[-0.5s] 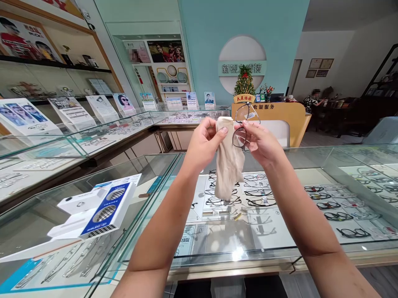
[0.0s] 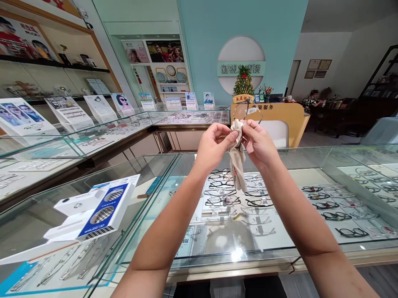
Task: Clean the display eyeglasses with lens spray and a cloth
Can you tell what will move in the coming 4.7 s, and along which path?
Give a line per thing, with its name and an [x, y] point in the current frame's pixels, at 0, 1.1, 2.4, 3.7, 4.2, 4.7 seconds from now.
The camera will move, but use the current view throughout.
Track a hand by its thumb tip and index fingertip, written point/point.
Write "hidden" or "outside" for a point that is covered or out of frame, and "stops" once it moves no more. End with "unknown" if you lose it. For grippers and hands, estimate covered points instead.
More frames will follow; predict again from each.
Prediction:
dark round-framed eyeglasses: [241, 121] [239, 121] [238, 122] [231, 146] [234, 142] [237, 143]
beige cleaning cloth: [237, 155] [236, 155] [231, 155] [223, 158] [226, 160] [228, 167]
left hand: [243, 132]/[232, 136] [249, 142]/[245, 133] [231, 125]/[239, 131] [224, 120]/[224, 134] [233, 133]/[227, 133] [228, 131]/[228, 135]
right hand: [238, 121]/[243, 127] [239, 118]/[240, 123] [241, 119]/[238, 125] [228, 139]/[229, 147] [230, 139]/[234, 146] [234, 137]/[235, 144]

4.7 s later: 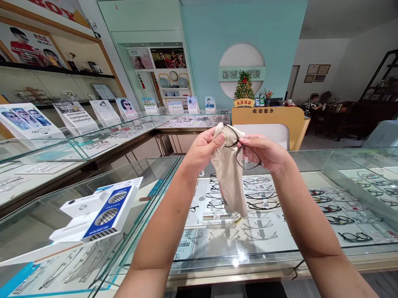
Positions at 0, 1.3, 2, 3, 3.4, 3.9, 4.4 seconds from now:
dark round-framed eyeglasses: [239, 146] [245, 139] [227, 118] [228, 111] [228, 115] [228, 117] [230, 119]
beige cleaning cloth: [230, 169] [200, 146] [192, 136] [192, 139] [193, 136] [196, 134] [198, 134]
left hand: [230, 134]/[230, 139] [227, 136]/[217, 126] [222, 130]/[196, 105] [218, 124]/[199, 109] [218, 125]/[202, 113] [222, 126]/[203, 117] [224, 127]/[205, 118]
right hand: [236, 140]/[237, 147] [246, 132]/[244, 140] [262, 120]/[260, 113] [247, 126]/[256, 104] [247, 126]/[252, 105] [246, 130]/[250, 112] [244, 132]/[250, 116]

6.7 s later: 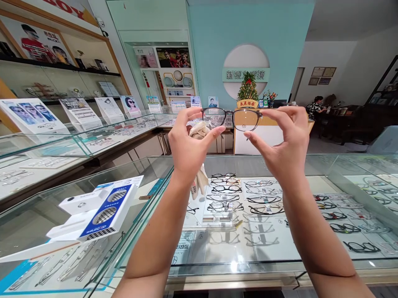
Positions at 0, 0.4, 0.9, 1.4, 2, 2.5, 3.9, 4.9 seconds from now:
beige cleaning cloth: [199, 137] [199, 134] [199, 134] [199, 137] [203, 158] [202, 158] [206, 141] [205, 138]
right hand: [248, 133]/[258, 113] [248, 133]/[259, 112] [246, 135]/[257, 115] [248, 134]/[258, 112] [247, 133]/[257, 111] [247, 134]/[259, 114] [249, 135]/[258, 115] [276, 113]/[265, 117]

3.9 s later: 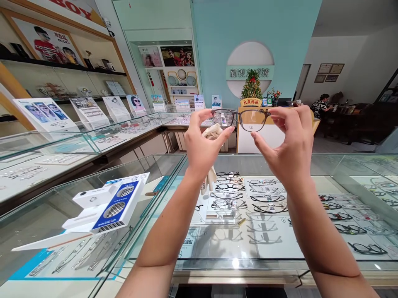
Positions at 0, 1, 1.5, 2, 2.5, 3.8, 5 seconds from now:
dark round-framed eyeglasses: [237, 118] [242, 116] [244, 118] [244, 118] [247, 119] [241, 115] [255, 146]
beige cleaning cloth: [211, 139] [211, 136] [210, 137] [211, 136] [215, 140] [219, 167] [205, 214]
left hand: [233, 128]/[213, 113] [235, 131]/[208, 108] [239, 129]/[210, 105] [238, 131]/[210, 105] [241, 130]/[218, 108] [229, 117]/[220, 118] [222, 165]/[224, 175]
right hand: [254, 133]/[264, 113] [282, 111]/[271, 116] [281, 111]/[273, 120] [278, 111]/[272, 124] [290, 105]/[270, 124] [265, 120]/[258, 121] [259, 155]/[260, 157]

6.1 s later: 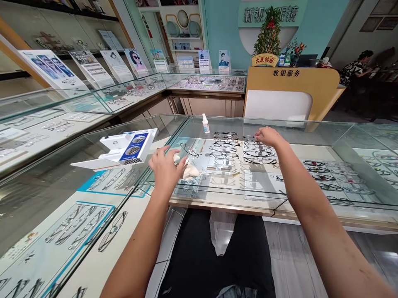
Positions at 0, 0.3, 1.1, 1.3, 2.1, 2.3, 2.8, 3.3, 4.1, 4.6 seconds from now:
beige cleaning cloth: [187, 168] [169, 164] stops
thin-framed eyeglasses with tag: [220, 155] [220, 155] [229, 127] [222, 124] [224, 124] [223, 124] [227, 128] [217, 119] [230, 125] [235, 122]
left hand: [185, 157]/[181, 154] [214, 153]/[214, 154] [230, 130]/[224, 133] [222, 125]/[220, 129] [225, 132]/[224, 130] [224, 130]/[223, 128] [228, 134]/[227, 132] [222, 127]/[220, 125] [229, 134]/[220, 126] [217, 132]/[211, 127]
right hand: [256, 137]/[257, 140] [256, 126]/[266, 133] [251, 113]/[261, 131] [228, 113]/[239, 135] [224, 128]/[226, 135] [234, 123]/[235, 128] [232, 129]/[246, 113] [240, 136]/[240, 121] [225, 127]/[226, 135] [230, 123]/[230, 131]

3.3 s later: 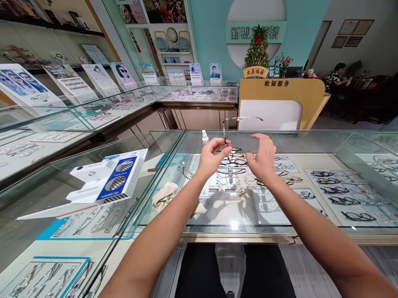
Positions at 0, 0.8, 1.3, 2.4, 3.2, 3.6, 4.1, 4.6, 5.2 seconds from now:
beige cleaning cloth: [167, 197] [167, 197] [167, 197] [167, 197] [167, 197] [167, 197] [167, 197] [167, 197] [189, 204]
thin-framed eyeglasses with tag: [225, 138] [242, 145] [247, 142] [243, 143] [237, 150] [242, 143] [245, 143] stops
small white spray bottle: [205, 138] [205, 138] [205, 138] [216, 146] [219, 148] [227, 155] [203, 144] [204, 148] [205, 156]
left hand: [233, 148]/[228, 145] [241, 156]/[228, 145] [222, 149]/[213, 143] [209, 128]/[221, 144] [224, 139]/[225, 150] [235, 151]/[230, 157] [208, 148]/[205, 147] [209, 153]/[203, 145] [196, 206]/[180, 202]
right hand: [251, 154]/[250, 138] [237, 148]/[238, 157] [243, 144]/[242, 151] [241, 145]/[237, 152] [238, 150]/[230, 156] [244, 144]/[235, 149] [247, 142]/[238, 144] stops

